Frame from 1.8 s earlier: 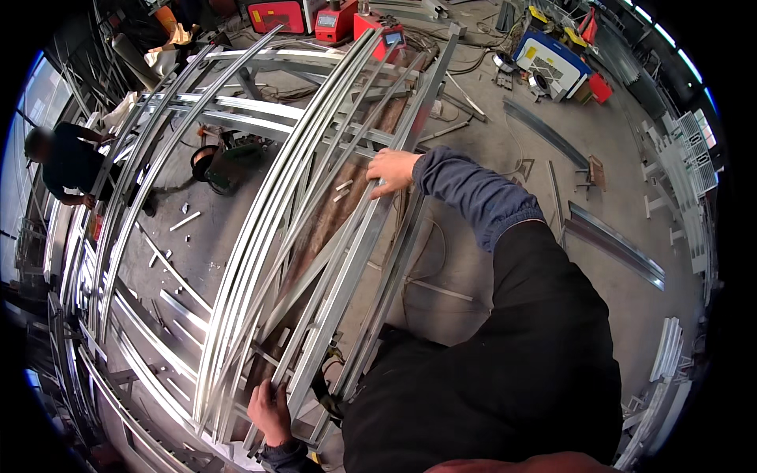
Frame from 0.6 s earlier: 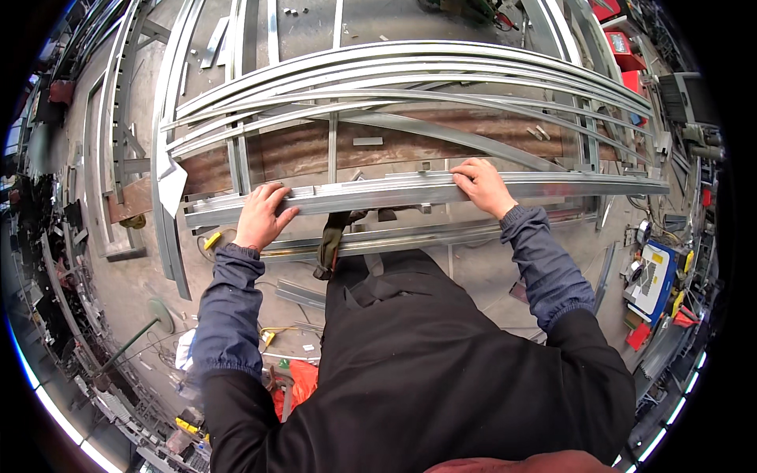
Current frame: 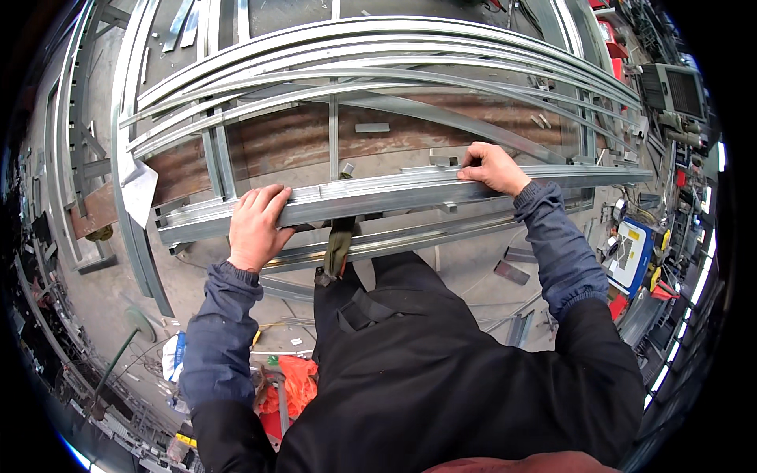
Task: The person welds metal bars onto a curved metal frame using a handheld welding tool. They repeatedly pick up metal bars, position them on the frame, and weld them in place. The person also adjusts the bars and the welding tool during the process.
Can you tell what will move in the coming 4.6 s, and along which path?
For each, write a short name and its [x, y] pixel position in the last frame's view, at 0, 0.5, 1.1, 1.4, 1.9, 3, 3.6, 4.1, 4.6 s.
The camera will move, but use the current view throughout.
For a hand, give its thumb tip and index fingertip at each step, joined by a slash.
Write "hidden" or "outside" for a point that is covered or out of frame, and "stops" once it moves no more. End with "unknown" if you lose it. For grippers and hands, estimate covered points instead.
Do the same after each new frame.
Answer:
left hand: [290, 226]/[288, 190] [289, 227]/[291, 190] [288, 226]/[297, 187] [288, 221]/[323, 186] [287, 220]/[322, 188] [290, 218]/[325, 188] [292, 219]/[307, 178] [309, 225]/[308, 175] [379, 210]/[381, 195]
right hand: [460, 175]/[468, 169] [447, 176]/[460, 166] [444, 178]/[444, 154] [442, 176]/[443, 152] [442, 176]/[444, 153] [396, 214]/[386, 183] stops

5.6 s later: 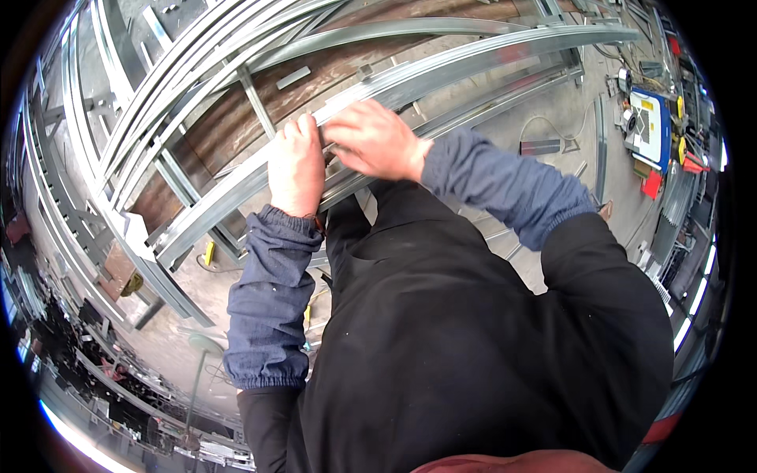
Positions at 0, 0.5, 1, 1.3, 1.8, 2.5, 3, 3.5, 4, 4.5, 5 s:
long straight metal bar: [343, 106] [345, 103] [348, 101] [352, 99] [355, 97] [356, 94] [359, 85] [357, 82] [352, 86] [357, 84] [364, 90]
handheld welding gun with sleeved cable: [310, 201] [318, 204] [309, 200] [310, 192] [329, 156] [363, 149] [400, 161] [400, 157] [419, 136] [492, 127] [537, 130]
left hand: [309, 142]/[309, 130] [305, 147]/[303, 129] [308, 139]/[305, 127] [309, 137]/[306, 124] [314, 134]/[308, 127] [305, 126]/[305, 119] [302, 120]/[299, 116] [298, 124]/[294, 112] [295, 132]/[293, 116] [291, 132]/[291, 118] [298, 129]/[297, 122]
right hand: [344, 153]/[334, 139] [300, 146]/[292, 143] [305, 135]/[295, 121] [313, 131]/[295, 121] [322, 142]/[307, 141] [323, 162]/[306, 164] [386, 163]/[362, 169] [376, 166]/[358, 173] [395, 143]/[379, 147] [439, 180]/[399, 176] [462, 181]/[439, 175]

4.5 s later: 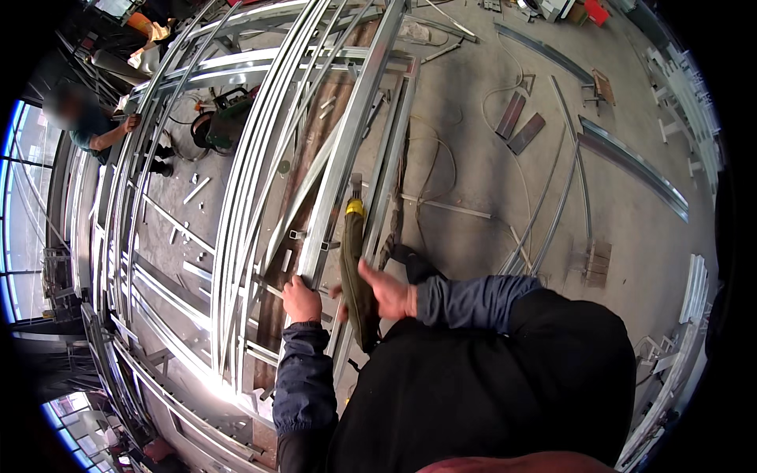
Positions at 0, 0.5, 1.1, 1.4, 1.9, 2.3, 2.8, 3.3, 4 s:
long straight metal bar: [317, 236] [321, 237] [318, 241] [317, 241] [320, 237] [323, 239] [317, 248] [316, 255] [313, 266]
handheld welding gun with sleeved cable: [355, 199] [357, 176] [404, 95] [385, 48] [228, 152] [251, 180] [251, 188] stops
left hand: [305, 290]/[299, 283] [306, 286]/[303, 283] [312, 277]/[308, 275] [314, 275]/[311, 274] [316, 285]/[310, 282] [317, 288]/[310, 284] [317, 283]/[309, 281] [319, 282]/[310, 278] [316, 333]/[289, 325]
right hand: [352, 256]/[339, 273] [349, 249]/[347, 255] [408, 187]/[404, 169] [445, 111]/[397, 53] [267, 152]/[237, 140] [289, 180]/[259, 168] [286, 189]/[262, 178] [334, 269]/[305, 269] [333, 269]/[303, 270]

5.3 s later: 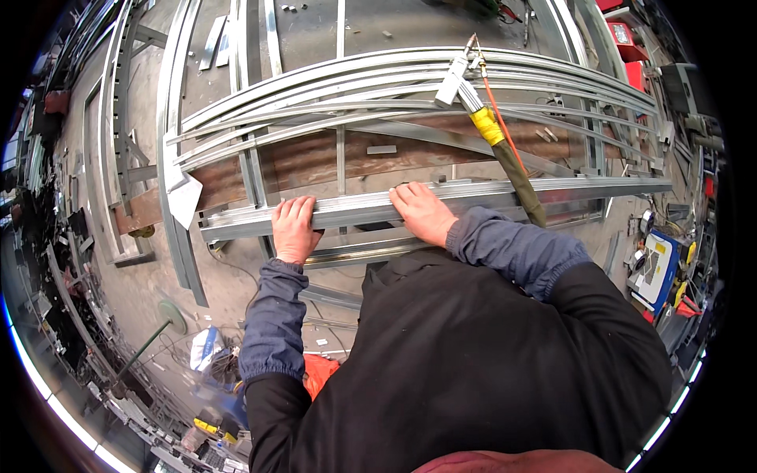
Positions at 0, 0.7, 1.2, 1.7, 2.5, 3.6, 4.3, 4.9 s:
long straight metal bar: [408, 199] [441, 193] [440, 189] [411, 199] [404, 196] [406, 195] [385, 198] [377, 199]
handheld welding gun with sleeved cable: [461, 88] [461, 88] [461, 88] [461, 88] [461, 88] [461, 88] [470, 79] [396, 177]
left hand: [318, 226]/[313, 198] [310, 228]/[306, 199] [311, 227]/[305, 199] [314, 229]/[310, 197] [388, 224]/[385, 188] [393, 210]/[396, 184] [393, 211]/[397, 187] [396, 209]/[397, 190]
right hand: [407, 213]/[393, 193] [392, 212]/[387, 199] [387, 210]/[384, 201] [401, 213]/[391, 194] [405, 214]/[392, 194] [422, 199]/[414, 169] [479, 113]/[478, 73] [415, 195]/[389, 160]

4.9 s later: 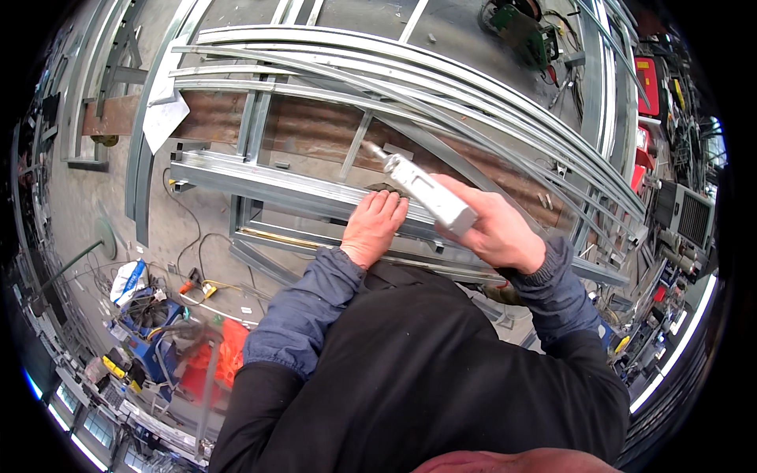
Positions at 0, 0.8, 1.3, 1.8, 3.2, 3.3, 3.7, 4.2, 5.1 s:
handheld welding gun with sleeved cable: [435, 199] [390, 212] [420, 209] [409, 205] [401, 212] stops
right hand: [444, 224]/[432, 177] [406, 234]/[382, 195] [432, 245]/[414, 206] [421, 238]/[405, 203] [416, 244]/[393, 202] stops

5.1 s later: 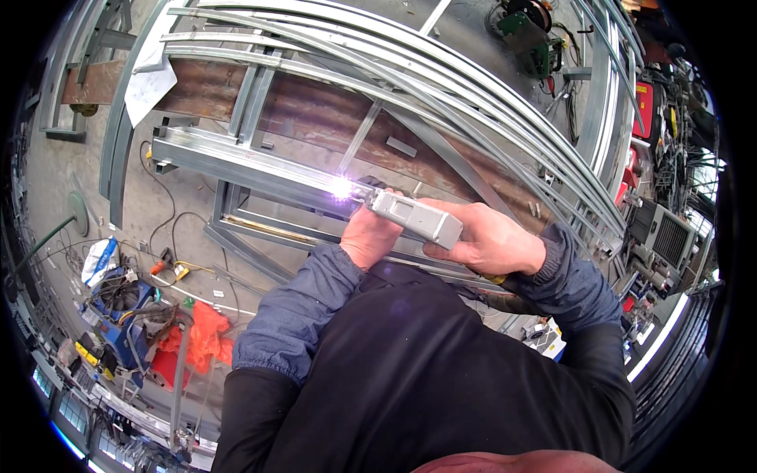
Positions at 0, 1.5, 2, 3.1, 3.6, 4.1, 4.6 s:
handheld welding gun with sleeved cable: [419, 218] [446, 159] [444, 158] [444, 178] [435, 165] [449, 175] [534, 224]
left hand: [394, 220]/[402, 205] [391, 222]/[404, 201] [393, 222]/[401, 203] [383, 226]/[399, 205] [385, 219]/[400, 198] [379, 223]/[402, 196] [273, 157]/[275, 136]
right hand: [428, 256]/[411, 207] [457, 179]/[436, 182] [455, 178]/[441, 192] [454, 202]/[435, 199] [445, 188]/[427, 188] [457, 206]/[438, 193] [523, 254]/[512, 227]

